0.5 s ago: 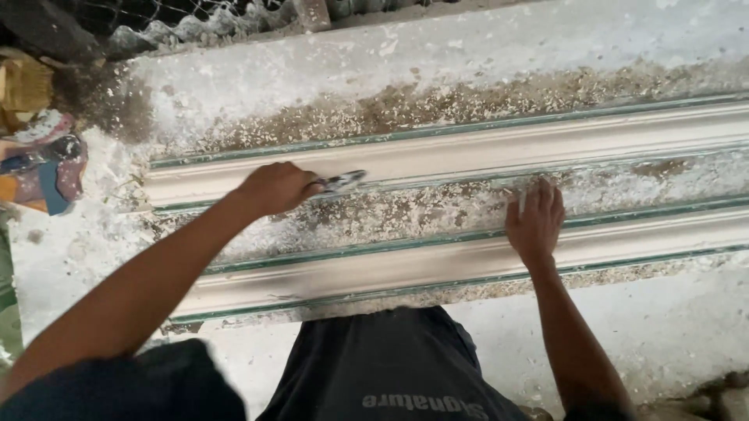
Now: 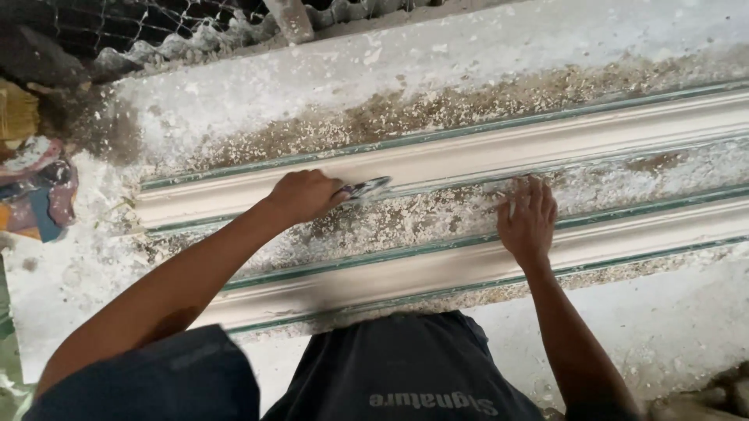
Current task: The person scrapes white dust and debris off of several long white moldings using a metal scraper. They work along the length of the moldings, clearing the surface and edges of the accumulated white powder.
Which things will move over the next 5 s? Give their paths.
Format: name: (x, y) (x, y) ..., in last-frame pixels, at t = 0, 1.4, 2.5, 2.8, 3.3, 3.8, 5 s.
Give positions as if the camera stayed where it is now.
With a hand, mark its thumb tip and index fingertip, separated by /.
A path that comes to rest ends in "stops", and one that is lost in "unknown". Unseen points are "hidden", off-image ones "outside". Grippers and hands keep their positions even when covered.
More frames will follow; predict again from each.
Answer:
metal scraper: (362, 189) (308, 202) (438, 182) (484, 169) (444, 177) (494, 185) (461, 199)
left hand: (346, 197)/(334, 197) (274, 217)/(301, 203) (418, 187)/(420, 187) (461, 177)/(459, 175) (433, 180)/(419, 180) (475, 196)/(474, 188) (426, 214)/(439, 196)
right hand: (507, 200)/(521, 178) (507, 202)/(535, 181) (514, 201)/(537, 180) (515, 202)/(539, 184) (519, 203)/(543, 186) (519, 208)/(540, 188) (612, 218)/(620, 198)

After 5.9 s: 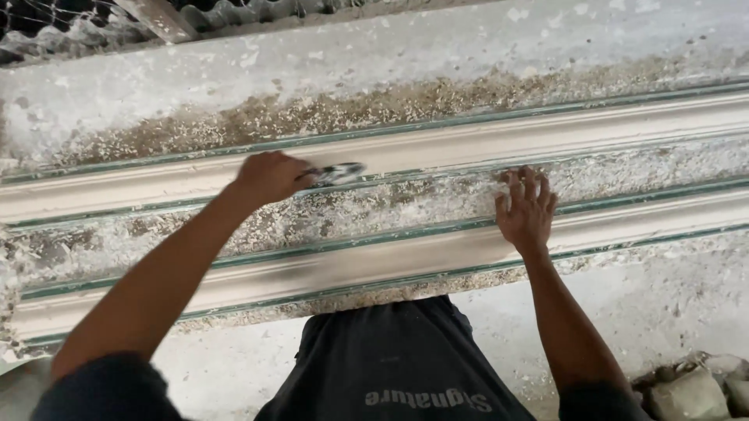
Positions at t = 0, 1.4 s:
metal scraper: (335, 174) (435, 177)
left hand: (315, 181)/(314, 174) (415, 186)/(418, 181)

